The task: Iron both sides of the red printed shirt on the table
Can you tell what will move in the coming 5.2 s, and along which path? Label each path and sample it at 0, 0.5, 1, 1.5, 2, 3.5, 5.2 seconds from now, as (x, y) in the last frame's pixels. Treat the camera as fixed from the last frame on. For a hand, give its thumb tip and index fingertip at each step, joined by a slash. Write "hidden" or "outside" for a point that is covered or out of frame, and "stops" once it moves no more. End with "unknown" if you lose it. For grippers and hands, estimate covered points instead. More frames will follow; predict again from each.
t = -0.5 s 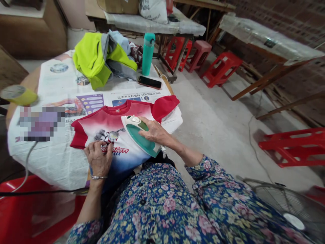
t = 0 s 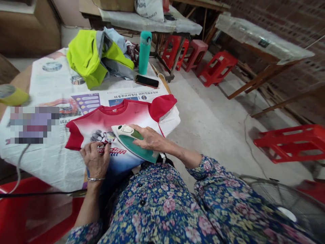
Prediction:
green and white steam iron: (135, 143) (132, 139) (127, 131) (135, 130) (137, 126) (136, 122) (139, 126)
left hand: (107, 144)/(102, 146) (107, 144)/(103, 146) (108, 144)/(104, 146) (108, 144)/(104, 146) (105, 148)/(104, 150) (114, 134)/(102, 128) (104, 125)/(99, 117)
right hand: (134, 143)/(124, 129) (130, 138)/(121, 127) (127, 129)/(115, 118) (136, 126)/(125, 115) (137, 123)/(127, 115) (135, 119)/(128, 110) (135, 122)/(130, 111)

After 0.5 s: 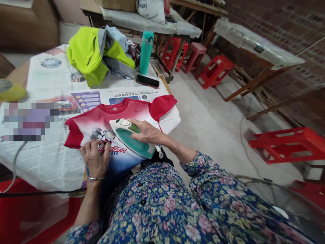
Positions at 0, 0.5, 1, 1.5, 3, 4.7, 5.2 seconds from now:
green and white steam iron: (132, 138) (127, 130) (136, 129) (137, 125) (136, 121) (139, 125) (142, 122)
left hand: (106, 142)/(102, 144) (107, 142)/(103, 144) (107, 143)/(103, 144) (104, 146)/(103, 149) (113, 133)/(101, 126) (104, 124)/(98, 115) (99, 120)/(101, 120)
right hand: (131, 137)/(121, 126) (127, 127)/(116, 117) (136, 125)/(126, 114) (137, 122)/(127, 113) (135, 118)/(128, 109) (135, 121)/(130, 110) (139, 119)/(132, 109)

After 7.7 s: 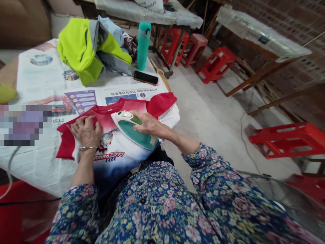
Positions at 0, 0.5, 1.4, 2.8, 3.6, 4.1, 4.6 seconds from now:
green and white steam iron: (143, 125) (144, 125) (140, 121) (139, 132) (125, 127) (123, 127) (133, 134)

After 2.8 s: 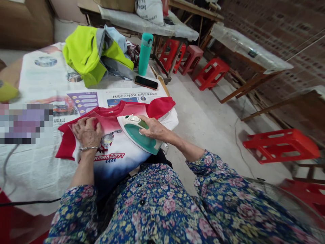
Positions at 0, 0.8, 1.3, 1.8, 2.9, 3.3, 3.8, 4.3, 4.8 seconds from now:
green and white steam iron: (139, 134) (125, 128) (123, 128) (133, 135) (144, 138) (141, 134) stops
left hand: (98, 123)/(96, 119) (99, 124)/(98, 120) (98, 124)/(97, 120) (98, 125)/(98, 120) (120, 128)/(120, 123) (120, 125)/(118, 117) (118, 114)/(119, 112) (121, 111)/(120, 110) (116, 112)/(113, 111)
right hand: (140, 131)/(131, 119) (124, 127)/(111, 116) (122, 126)/(111, 117) (132, 134)/(124, 122) (142, 135)/(138, 122) (139, 131)/(134, 118) (138, 132)/(134, 118) stops

